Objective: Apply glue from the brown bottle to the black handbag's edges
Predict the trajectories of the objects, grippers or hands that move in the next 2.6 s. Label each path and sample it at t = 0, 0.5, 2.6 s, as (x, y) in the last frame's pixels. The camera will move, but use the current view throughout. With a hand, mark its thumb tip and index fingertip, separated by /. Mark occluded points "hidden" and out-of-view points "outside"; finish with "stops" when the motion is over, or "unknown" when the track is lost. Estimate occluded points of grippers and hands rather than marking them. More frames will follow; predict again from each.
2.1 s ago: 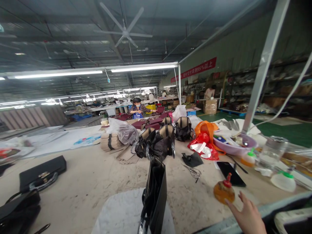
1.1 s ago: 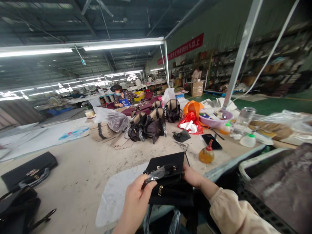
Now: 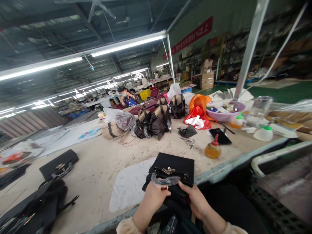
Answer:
left hand: (166, 192)/(166, 189) (145, 183)/(149, 183) (151, 206)/(152, 202)
right hand: (178, 182)/(175, 183) (181, 183)/(177, 181) (170, 189)/(170, 186)

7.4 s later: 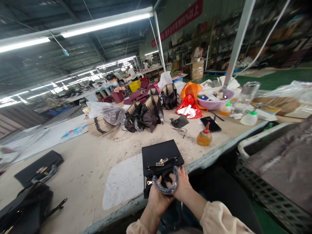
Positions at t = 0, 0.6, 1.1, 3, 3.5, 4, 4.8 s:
left hand: (163, 177)/(170, 176) (164, 173)/(171, 176) (177, 182)/(179, 181) (158, 177)/(155, 173) (156, 177)/(152, 173) unknown
right hand: (167, 181)/(167, 175) (168, 181)/(167, 183) (163, 181)/(173, 169) unknown

